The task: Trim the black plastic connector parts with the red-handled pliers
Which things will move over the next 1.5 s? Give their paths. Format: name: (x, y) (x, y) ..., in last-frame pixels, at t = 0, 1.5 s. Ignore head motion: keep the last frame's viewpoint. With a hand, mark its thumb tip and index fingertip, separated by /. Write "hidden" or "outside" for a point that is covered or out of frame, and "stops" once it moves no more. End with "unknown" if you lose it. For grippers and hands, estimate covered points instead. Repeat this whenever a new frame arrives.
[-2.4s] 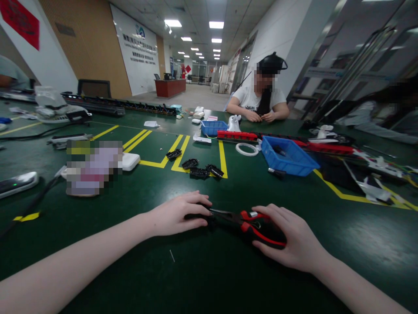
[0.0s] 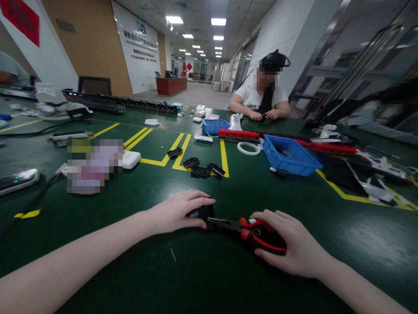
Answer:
left hand: (203, 224)/(217, 202) (206, 217)/(209, 216)

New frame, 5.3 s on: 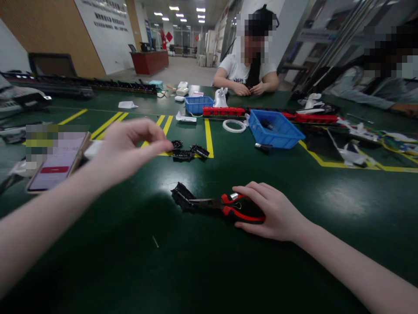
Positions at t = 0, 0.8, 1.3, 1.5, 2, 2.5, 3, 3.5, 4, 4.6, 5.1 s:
red-handled needle-nose pliers: (230, 206) (231, 204) (234, 204) (235, 202) (238, 207) (237, 200) (234, 203) (234, 200) (237, 195) (238, 202) (237, 201)
black plastic connector part: (184, 197) (187, 199) (192, 193) (194, 194) (197, 193) (195, 202) (196, 203) (194, 206) (198, 202) stops
right hand: (237, 221)/(233, 190) (240, 214)/(235, 187) (244, 216)/(236, 184) (246, 214)/(236, 184) (245, 214)/(238, 188) (245, 206)/(239, 185) (243, 209)/(234, 187) (244, 204)/(233, 181) (247, 199)/(236, 177) (244, 208)/(236, 186) (245, 207)/(235, 183)

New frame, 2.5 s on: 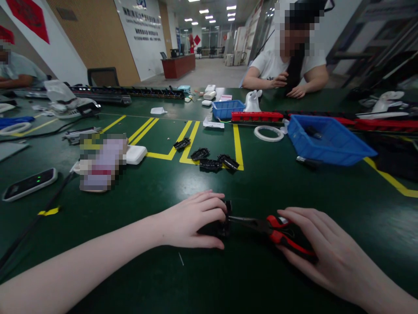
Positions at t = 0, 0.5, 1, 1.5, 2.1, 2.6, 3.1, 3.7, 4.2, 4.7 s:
left hand: (222, 245)/(226, 227) (222, 244)/(222, 227) (222, 245)/(240, 207) (229, 237)/(247, 201) (230, 237)/(249, 203) (231, 236)/(247, 202) (232, 238)/(248, 203) (233, 241)/(248, 207) (234, 240)/(249, 205) (234, 248)/(246, 206)
right hand: (286, 241)/(278, 213) (283, 243)/(272, 215) (283, 237)/(273, 209) (288, 231)/(277, 204) (284, 242)/(275, 214) (285, 241)/(275, 212) (285, 241)/(274, 214) stops

